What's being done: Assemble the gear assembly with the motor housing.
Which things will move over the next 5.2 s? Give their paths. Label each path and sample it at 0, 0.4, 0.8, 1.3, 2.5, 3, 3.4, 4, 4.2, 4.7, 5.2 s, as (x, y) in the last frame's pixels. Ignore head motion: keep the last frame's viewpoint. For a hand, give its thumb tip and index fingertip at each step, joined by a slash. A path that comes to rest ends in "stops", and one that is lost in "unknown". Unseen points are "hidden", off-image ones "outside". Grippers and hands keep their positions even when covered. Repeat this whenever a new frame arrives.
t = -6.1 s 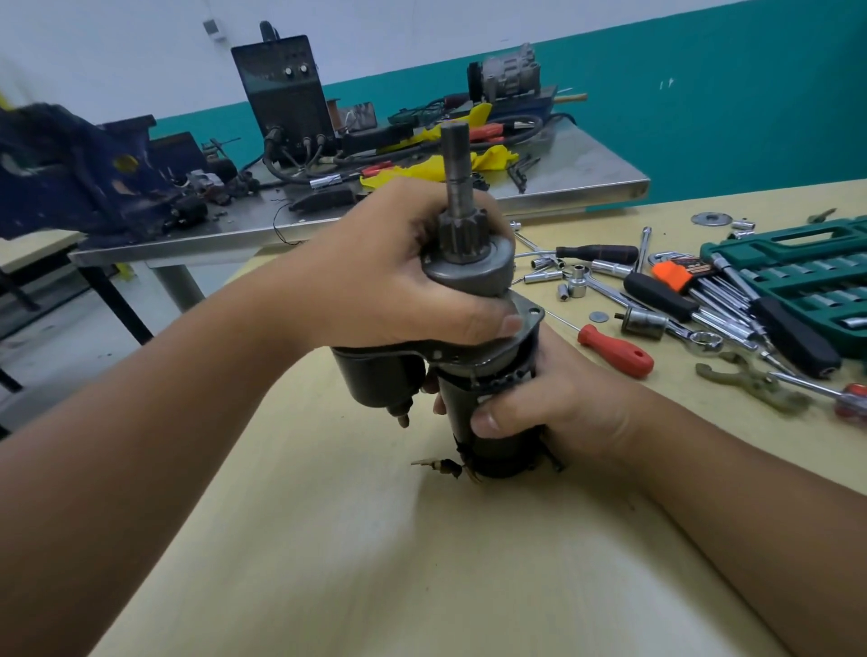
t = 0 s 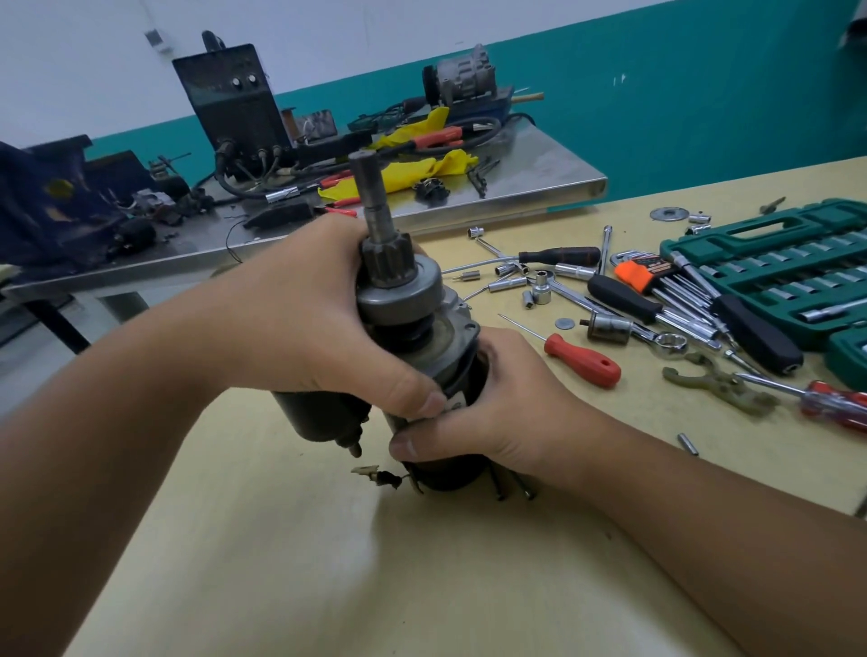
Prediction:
gear assembly with pinion shaft and solenoid: hidden (405, 325) (409, 299) (400, 279) (395, 292) (403, 287) (403, 292) (401, 299) (376, 326) (339, 367) (340, 363)
black cylindrical motor housing with white label: (442, 431) (445, 431) (439, 411) (434, 387) (429, 405) (437, 394) (442, 401) (446, 411) (447, 404) (428, 403) (431, 398)
right hand: (397, 444)/(386, 373) (406, 438)/(391, 370) (403, 403)/(428, 262) (393, 345)/(424, 266) (377, 366)/(420, 278) (372, 384)/(430, 270) (370, 403)/(431, 270) (378, 406)/(436, 288) (373, 424)/(426, 291) (354, 453)/(382, 351) (359, 444)/(387, 358)

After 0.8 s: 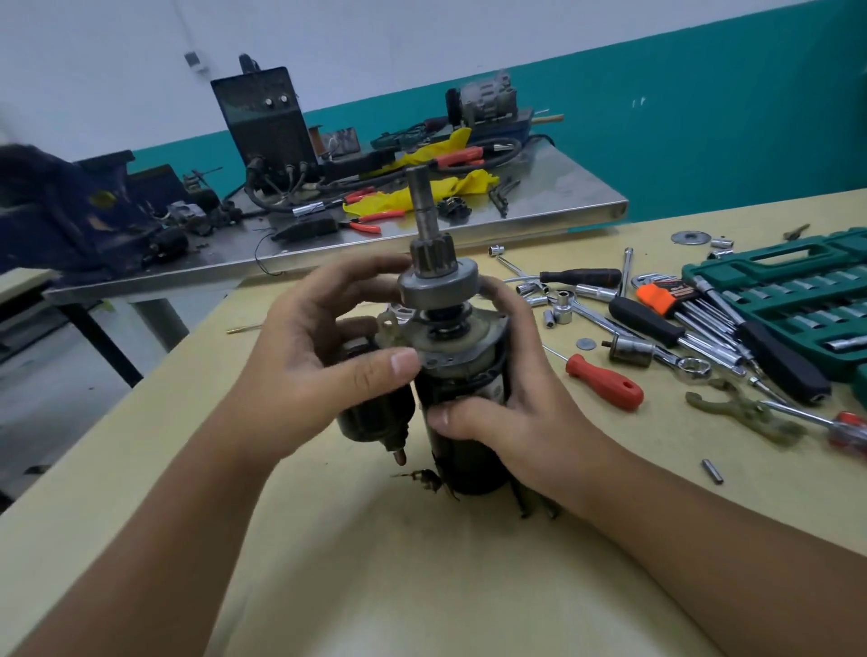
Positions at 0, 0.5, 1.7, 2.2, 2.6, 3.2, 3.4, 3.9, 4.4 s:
gear assembly with pinion shaft and solenoid: (443, 318) (433, 298) (429, 311) (437, 307) (437, 311) (435, 317) (413, 343) (375, 380) (376, 376)
black cylindrical motor housing with white label: (467, 427) (463, 403) (461, 421) (469, 411) (473, 417) (476, 427) (477, 421) (457, 419) (461, 414)
left hand: (423, 358)/(411, 269) (449, 422)/(422, 308) (404, 346)/(409, 324) (407, 355)/(413, 320) (404, 362)/(408, 325) (408, 358)/(421, 336) (411, 388)/(382, 283) (400, 429)/(396, 316) (406, 426)/(396, 319)
right hand: (433, 418)/(460, 282) (425, 361)/(457, 286) (412, 382)/(453, 298) (407, 399)/(464, 291) (406, 416)/(464, 291) (413, 419)/(468, 308) (405, 436)/(458, 311) (387, 463)/(413, 366) (393, 455)/(418, 373)

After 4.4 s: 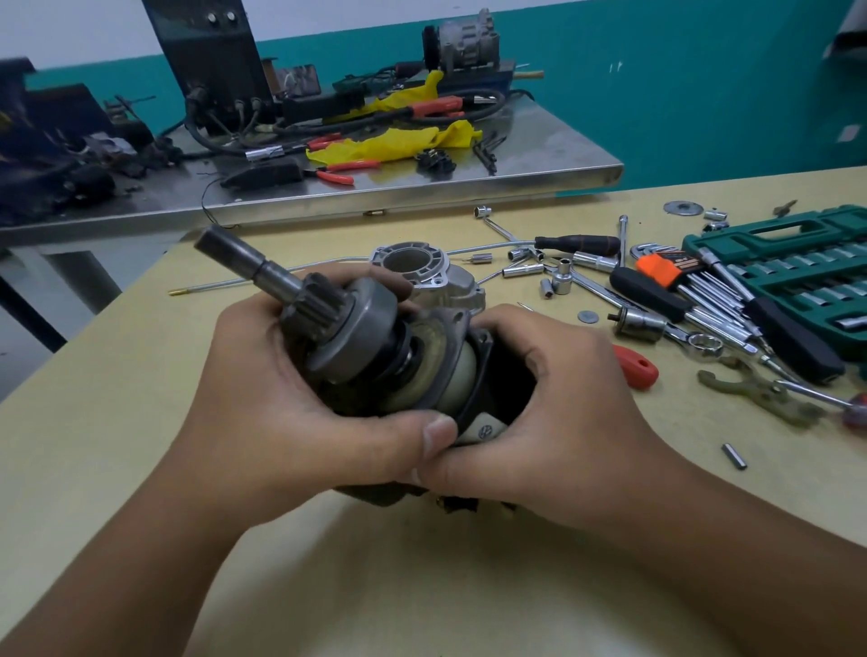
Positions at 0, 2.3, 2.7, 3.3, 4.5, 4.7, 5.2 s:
gear assembly with pinion shaft and solenoid: (387, 358) hidden hidden (434, 332) (492, 322) (486, 342) (453, 348)
black cylindrical motor housing with white label: (490, 404) hidden (485, 419) (492, 426) (501, 447) (493, 460) (479, 462)

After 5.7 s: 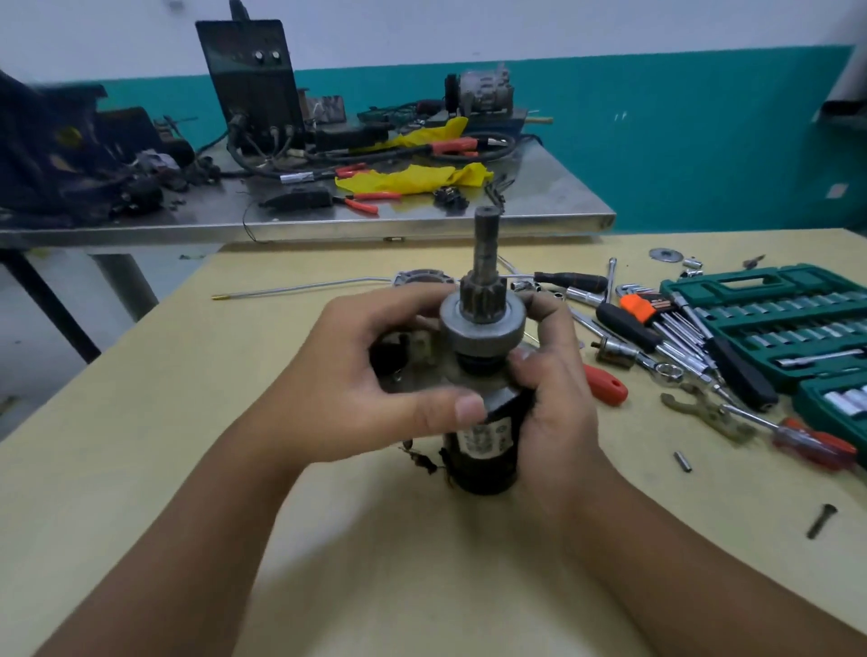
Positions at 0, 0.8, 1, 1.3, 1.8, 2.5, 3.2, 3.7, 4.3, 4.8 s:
gear assembly with pinion shaft and solenoid: (477, 355) (364, 362) (362, 352) (213, 284) (387, 351) (395, 359) (396, 357) (398, 355) (394, 347) (397, 340)
black cylindrical motor housing with white label: (484, 444) (435, 412) (442, 405) (495, 369) (487, 404) (486, 410) (490, 403) (490, 402) (491, 390) (492, 382)
left hand: (476, 381)/(475, 296) (384, 396)/(397, 325) (387, 388)/(399, 324) (229, 284)/(259, 273) (411, 385)/(408, 321) (419, 384)/(406, 324) (425, 380)/(404, 328) (431, 384)/(410, 319) (421, 385)/(409, 313) (422, 371)/(416, 322)
right hand: (499, 362)/(493, 305) (413, 475)/(427, 395) (421, 472)/(426, 392) (482, 434)/(491, 357) (476, 464)/(467, 385) (467, 469)/(458, 380) (474, 469)/(460, 377) (483, 467)/(470, 389) (485, 461)/(468, 379) (493, 463)/(477, 389)

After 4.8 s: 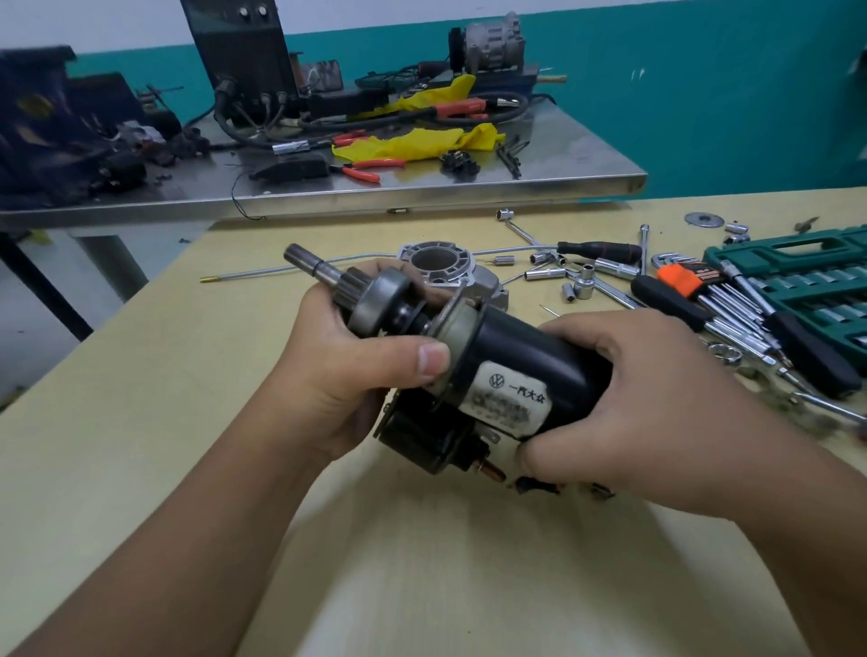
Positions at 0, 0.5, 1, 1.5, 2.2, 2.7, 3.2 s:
gear assembly with pinion shaft and solenoid: (406, 325) (370, 325) (363, 310) (368, 324) (394, 326) (397, 328) (408, 324)
black cylindrical motor housing with white label: (528, 377) (514, 388) (509, 362) (504, 376) (520, 378) (525, 382) (536, 378)
left hand: (440, 364)/(429, 302) (398, 361)/(399, 290) (399, 330)/(383, 293) (413, 323)/(393, 306) (439, 353)/(407, 290) (447, 356)/(410, 293) (440, 396)/(423, 274)
right hand: (535, 482)/(508, 384) (518, 492)/(494, 400) (502, 452)/(487, 376) (504, 468)/(479, 352) (505, 479)/(483, 340) (508, 473)/(488, 345) (525, 474)/(502, 343)

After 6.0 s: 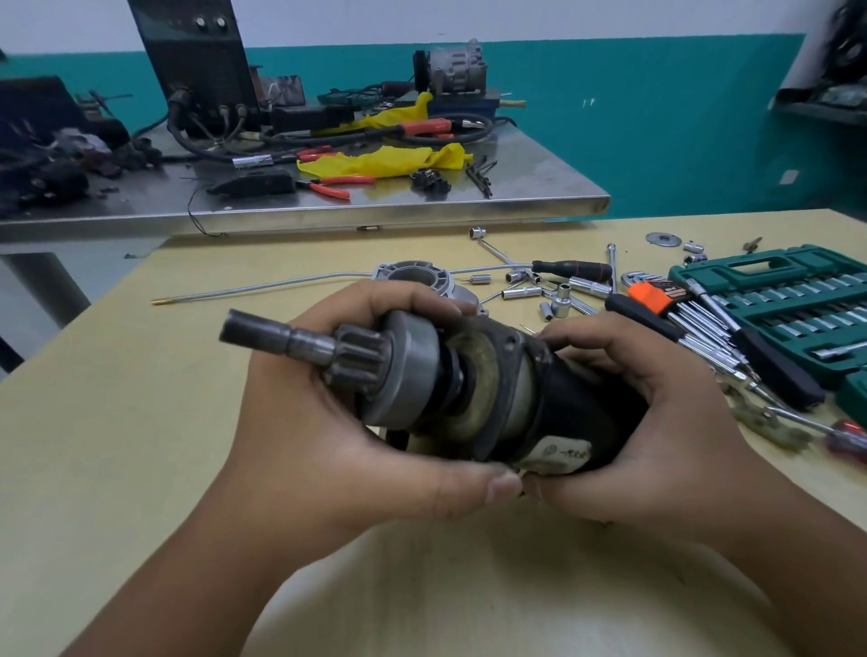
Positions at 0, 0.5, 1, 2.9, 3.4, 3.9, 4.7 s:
gear assembly with pinion shaft and solenoid: hidden hidden (436, 388) hidden hidden (475, 430) (430, 387)
black cylindrical motor housing with white label: (576, 417) (575, 432) (569, 421) (604, 419) (610, 449) (624, 486) (633, 419)
right hand: (525, 476)/(527, 344) (535, 490)/(518, 358) (538, 497)/(527, 358) (520, 435)/(523, 349) (571, 491)/(509, 375) (592, 595)/(548, 470) (614, 526)/(563, 361)

